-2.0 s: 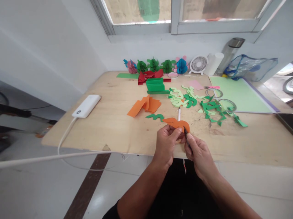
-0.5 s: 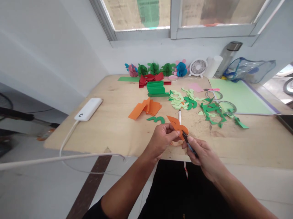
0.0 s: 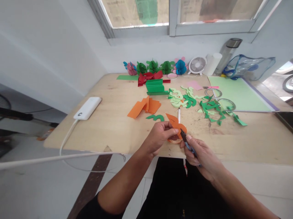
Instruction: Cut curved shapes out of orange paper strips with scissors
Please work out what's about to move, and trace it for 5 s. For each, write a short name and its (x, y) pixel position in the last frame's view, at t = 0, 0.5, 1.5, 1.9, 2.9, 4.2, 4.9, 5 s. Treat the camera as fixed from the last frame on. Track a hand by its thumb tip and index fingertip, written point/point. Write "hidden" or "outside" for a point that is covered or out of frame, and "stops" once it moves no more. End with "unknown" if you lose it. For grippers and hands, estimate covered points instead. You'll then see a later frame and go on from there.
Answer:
small dark scissors: (187, 142) (185, 141) (184, 142) (183, 140) (183, 141) (180, 144) stops
orange wavy paper cutout: (177, 125) (177, 124) (176, 125) (177, 125) (177, 126) (176, 128) (177, 131) (178, 132)
left hand: (181, 131)/(179, 132) (182, 130)/(177, 133) (181, 130)/(174, 134) (180, 131)/(173, 134) (179, 134)/(174, 136) (176, 134)/(171, 137) (176, 136)/(172, 139) (176, 136)/(172, 139)
right hand: (185, 135)/(181, 147) (185, 136)/(181, 146) (183, 137)/(180, 148) (182, 136)/(180, 148) (182, 137)/(179, 149) (178, 139)/(177, 151) stops

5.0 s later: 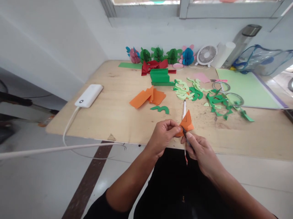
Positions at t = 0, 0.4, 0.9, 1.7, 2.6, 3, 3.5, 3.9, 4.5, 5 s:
small dark scissors: (186, 136) (186, 136) (187, 136) (187, 135) (198, 127) (196, 121) (197, 119) (211, 117) (190, 126) (191, 126)
orange wavy paper cutout: (186, 123) (186, 123) (187, 125) (188, 126) (183, 120) (184, 118) (185, 119) (184, 113) (187, 112) (191, 111)
left hand: (184, 128)/(180, 131) (184, 129)/(180, 131) (184, 130)/(181, 132) (183, 130)/(180, 133) (184, 126)/(177, 123) (188, 124)/(180, 121) (184, 115)/(182, 114) (181, 113)/(176, 115) (189, 116)/(183, 118) (189, 116)/(181, 118)
right hand: (186, 133)/(182, 145) (186, 133)/(183, 145) (186, 132)/(184, 146) (186, 132)/(183, 146) (189, 128)/(187, 128) (187, 124)/(188, 127) (190, 123)/(193, 127) (212, 112)/(202, 118) (192, 125)/(191, 139) (192, 124)/(192, 141)

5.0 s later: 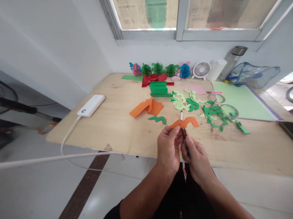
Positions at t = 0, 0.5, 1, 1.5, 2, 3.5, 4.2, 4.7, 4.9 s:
small dark scissors: (185, 137) (184, 138) (185, 138) (185, 137) (185, 137) (184, 135) (202, 136) (199, 138) (198, 140)
orange wavy paper cutout: (184, 123) (185, 125) (186, 126) (186, 125) (186, 126) (186, 128) (180, 131) (183, 134) (183, 135)
left hand: (182, 128)/(175, 129) (182, 129)/(178, 133) (183, 130)/(178, 133) (183, 129)/(179, 133) (183, 129)/(179, 132) (182, 130)/(178, 135) (177, 129)/(172, 131) (181, 135)/(180, 136) (181, 135)/(179, 138)
right hand: (186, 136)/(186, 153) (186, 136)/(186, 154) (186, 136)/(186, 154) (187, 136)/(187, 154) (186, 136)/(186, 154) (185, 137)/(184, 149) (199, 140)/(193, 142) (189, 140)/(190, 145) (189, 142)/(189, 146)

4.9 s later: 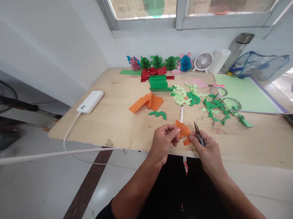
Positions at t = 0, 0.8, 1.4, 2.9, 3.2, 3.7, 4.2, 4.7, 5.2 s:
small dark scissors: (199, 134) (187, 143) (188, 142) (186, 138) stops
right hand: (189, 136)/(190, 140) (187, 138)/(181, 148) stops

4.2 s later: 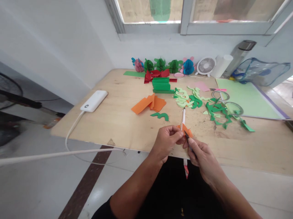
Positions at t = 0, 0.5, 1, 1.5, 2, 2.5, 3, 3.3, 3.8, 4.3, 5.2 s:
small dark scissors: (188, 137) (188, 139) (189, 138) (188, 139) (188, 139) (196, 138) (211, 140) (205, 138) (195, 134) stops
orange wavy paper cutout: (187, 131) (187, 131) (188, 131) (187, 131) (188, 132) (189, 137) stops
left hand: (185, 133)/(183, 135) (186, 134)/(184, 136) (187, 133)/(184, 136) (187, 133)/(184, 136) (187, 134)/(185, 137) (179, 130)/(179, 134) (173, 134)/(175, 132) (173, 136)/(173, 137) (171, 140)/(172, 143) (171, 134)/(172, 130) (174, 127)/(174, 130)
right hand: (188, 138)/(185, 149) (188, 139)/(185, 149) (189, 139)/(185, 150) (188, 138)/(185, 149) (188, 138)/(185, 149) (196, 135)/(191, 144) (204, 140)/(202, 140) (200, 138)/(198, 137) (197, 137)/(197, 138) (197, 139)/(194, 136) (196, 139)/(194, 135)

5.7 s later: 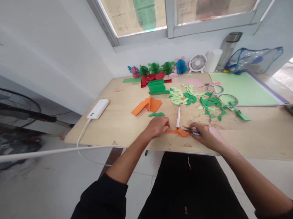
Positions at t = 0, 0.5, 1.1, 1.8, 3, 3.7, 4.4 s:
small dark scissors: (192, 131) (191, 130) (191, 134) (191, 135) (191, 135) (208, 127) (201, 125)
orange wavy paper cutout: (184, 133) (184, 133) (184, 135) (184, 133) (184, 133) (189, 131) (181, 124)
orange paper offcut: (172, 131) (173, 131) (170, 130) (215, 101) stops
left hand: (167, 128)/(168, 128) (168, 132)/(170, 131) (162, 133)/(164, 136) (189, 102)/(189, 103) (175, 124)/(177, 122) (186, 137)/(184, 130) (168, 123)/(170, 123)
right hand: (193, 133)/(190, 129) (192, 133)/(188, 128) (194, 136)/(190, 133) (195, 139)/(189, 133) (196, 137)/(189, 134) (205, 128)/(203, 126) (197, 125)/(195, 126)

